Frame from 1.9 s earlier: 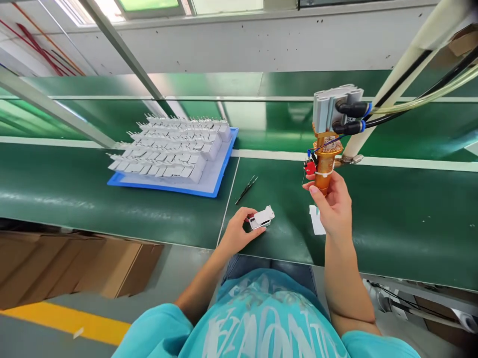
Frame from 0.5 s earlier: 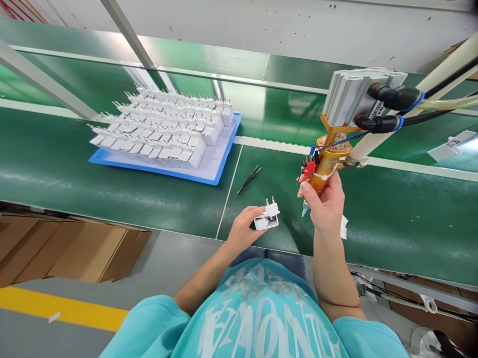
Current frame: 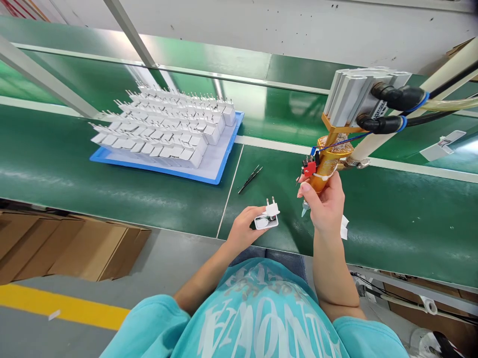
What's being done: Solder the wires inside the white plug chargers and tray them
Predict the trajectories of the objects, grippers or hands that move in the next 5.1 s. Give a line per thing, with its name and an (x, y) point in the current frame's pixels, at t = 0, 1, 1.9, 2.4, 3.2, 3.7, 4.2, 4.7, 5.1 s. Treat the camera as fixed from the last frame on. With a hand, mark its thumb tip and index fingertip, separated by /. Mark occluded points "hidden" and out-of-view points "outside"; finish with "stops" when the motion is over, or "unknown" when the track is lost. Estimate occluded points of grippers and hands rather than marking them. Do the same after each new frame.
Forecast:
orange pneumatic glue dispenser: (332, 154) (334, 154) (291, 154) (295, 156) (285, 151) (289, 154) (294, 149) (345, 137) (378, 123)
white plug charger: (267, 218) (259, 205) (261, 220) (262, 220) (267, 224) (268, 225) (271, 221) (270, 202) (281, 197)
left hand: (271, 224)/(270, 212) (252, 195)/(265, 202) (270, 226)/(266, 211) (272, 227)/(268, 213) (278, 228)/(274, 211) (284, 228)/(274, 215) (279, 227)/(274, 214) (274, 212)/(276, 195) (283, 205)/(286, 193)
right hand: (302, 183)/(310, 177) (302, 184)/(310, 176) (247, 188)/(269, 178) (262, 188)/(276, 182) (243, 191)/(266, 180) (251, 191)/(270, 186) (257, 190)/(271, 178) (309, 167)/(324, 154) (309, 189)/(355, 174)

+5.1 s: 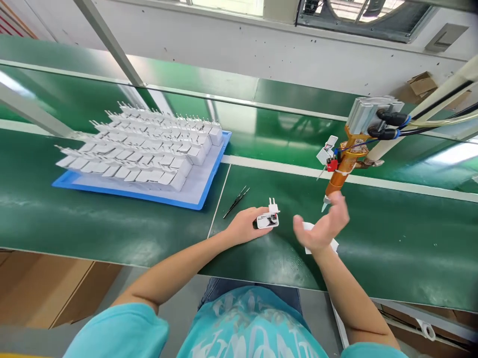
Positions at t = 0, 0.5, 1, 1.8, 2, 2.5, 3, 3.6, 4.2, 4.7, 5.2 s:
black tweezers: (237, 202) (237, 202) (237, 202) (237, 202) (237, 202) hidden hidden (285, 222) (281, 221) (287, 224) (268, 204)
white plug charger: (267, 218) (269, 225) (269, 226) (269, 225) (263, 215) (247, 193) (243, 185) (259, 210) (258, 209) (257, 203) (246, 187)
left hand: (270, 227)/(273, 213) (269, 233)/(276, 221) (269, 234)/(277, 223) (271, 236)/(275, 222) (265, 226)/(266, 210) (252, 202)/(250, 188) (250, 194)/(246, 181) (263, 222)/(264, 204) (264, 221)/(263, 205) (260, 213)/(260, 197) (250, 194)/(249, 184)
right hand: (294, 213)/(335, 203) (255, 237)/(259, 202) (258, 233)/(256, 206) (261, 230)/(256, 209) (275, 210)/(268, 196) (242, 211)/(232, 203) (252, 234)/(241, 231) (285, 224)/(292, 222) (280, 224)/(287, 221) (286, 228)/(293, 224) (267, 211)/(256, 209)

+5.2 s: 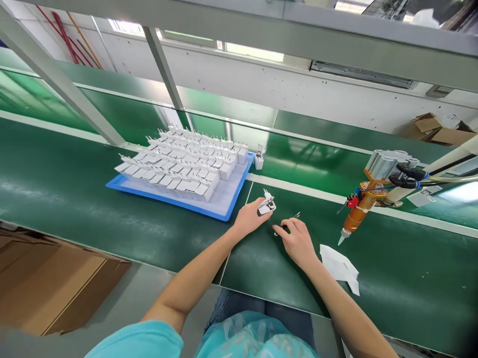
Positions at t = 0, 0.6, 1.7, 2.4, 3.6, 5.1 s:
orange pneumatic glue dispenser: (371, 192) (371, 192) (371, 192) (379, 210) (373, 193) (348, 179)
white plug charger: (267, 205) (267, 205) (262, 209) (263, 210) (227, 192) hidden
white plug charger: (259, 159) (258, 156) (292, 240) (294, 241) (294, 241) (284, 229)
left hand: (270, 212)/(269, 203) (269, 213)/(269, 204) (268, 218)/(266, 210) (263, 212)/(270, 205) (236, 191)/(226, 183) (284, 237)/(280, 228)
right hand: (286, 230)/(275, 227) (253, 165)/(270, 148) (281, 251)/(293, 215) (330, 234)/(320, 226) (333, 211)/(317, 208) (301, 194)/(310, 194)

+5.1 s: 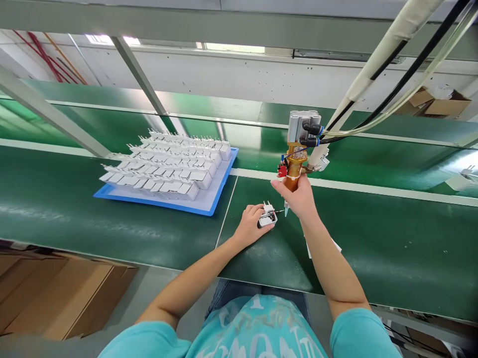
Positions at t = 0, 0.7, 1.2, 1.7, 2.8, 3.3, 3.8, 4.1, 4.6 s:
orange pneumatic glue dispenser: (297, 157) (280, 163) (279, 166) (280, 162) (260, 162) (303, 162) (341, 162) (321, 160) (321, 160)
black tweezers: (280, 210) (280, 210) (280, 210) (280, 210) (280, 210) (280, 210) (280, 210) (280, 210) (267, 250)
white plug charger: (267, 217) (261, 218) (260, 218) (261, 217) (250, 225) (242, 212) (253, 202) (255, 201) (251, 203)
left hand: (271, 225)/(267, 218) (267, 225)/(265, 215) (269, 226)/(266, 216) (267, 225)/(265, 218) (264, 229)/(252, 219) (258, 217)/(248, 209) (265, 209)/(259, 199) (265, 209)/(261, 194) (259, 211)/(257, 198)
right hand: (271, 180)/(284, 180) (251, 187)/(267, 188) (257, 188)/(262, 188) (251, 189)/(267, 189) (232, 190)/(239, 181) unknown

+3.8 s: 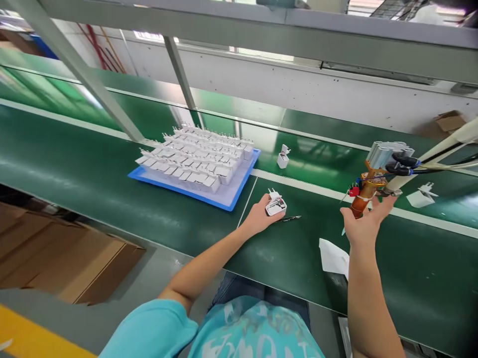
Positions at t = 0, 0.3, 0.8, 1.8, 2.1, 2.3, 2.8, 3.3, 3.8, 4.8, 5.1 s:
orange pneumatic glue dispenser: (375, 180) (359, 176) stops
black tweezers: (291, 218) (291, 218) (277, 254) (306, 251) (304, 249) (306, 248) (306, 246) (291, 232) hidden hidden (284, 210)
white plug charger: (276, 205) (276, 205) (271, 208) (281, 231) (281, 231) (281, 231) (281, 230) (272, 212) (274, 217) (275, 221) (283, 227)
left hand: (284, 214)/(278, 203) (284, 214)/(281, 199) (277, 214)/(276, 202) (286, 239)/(285, 229) (287, 240)/(283, 231) (287, 241)/(281, 232) (285, 237)/(281, 228) (278, 218)/(279, 206) (280, 222)/(282, 209) (282, 224)/(282, 217) (283, 225)/(287, 212)
right hand: (344, 207)/(393, 191) (306, 220)/(299, 211) (285, 243)/(278, 243) (292, 240)/(296, 240) (291, 238)/(295, 239) (293, 237)/(297, 236) (294, 237)/(298, 235) (294, 232)/(282, 223) (291, 230)/(281, 222) (290, 231)/(287, 222) (288, 223)/(292, 217)

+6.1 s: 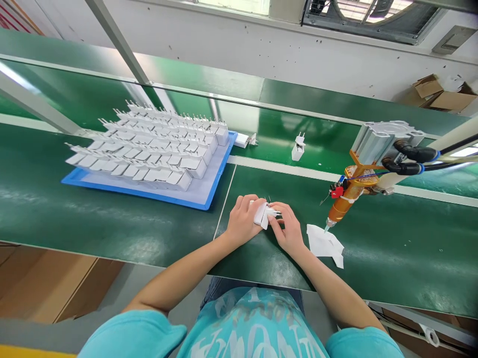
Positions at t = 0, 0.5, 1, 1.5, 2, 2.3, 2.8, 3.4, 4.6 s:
white plug charger: (264, 215) (264, 216) (268, 218) (266, 187) (195, 180) (192, 182) stops
white plug charger: (243, 140) (243, 140) (243, 140) (243, 140) (243, 140) (243, 140) (245, 140) (241, 172) (245, 182)
white plug charger: (298, 149) (298, 149) (298, 149) (298, 149) (298, 149) (298, 149) (260, 136) (253, 155) (260, 182)
left hand: (265, 213)/(265, 202) (265, 213)/(266, 204) (271, 217)/(269, 205) (243, 183)/(249, 183) (258, 204)/(261, 203) (260, 204)/(262, 204) (262, 205)/(266, 205) (247, 188)/(243, 174) (248, 189)/(241, 167)
right hand: (272, 217)/(268, 211) (272, 219)/(268, 211) (268, 217)/(270, 207) (269, 182)/(261, 182) (195, 176)/(200, 175) (223, 153)/(223, 143) (241, 142)/(245, 136) (241, 172)/(234, 161) (272, 204)/(259, 195)

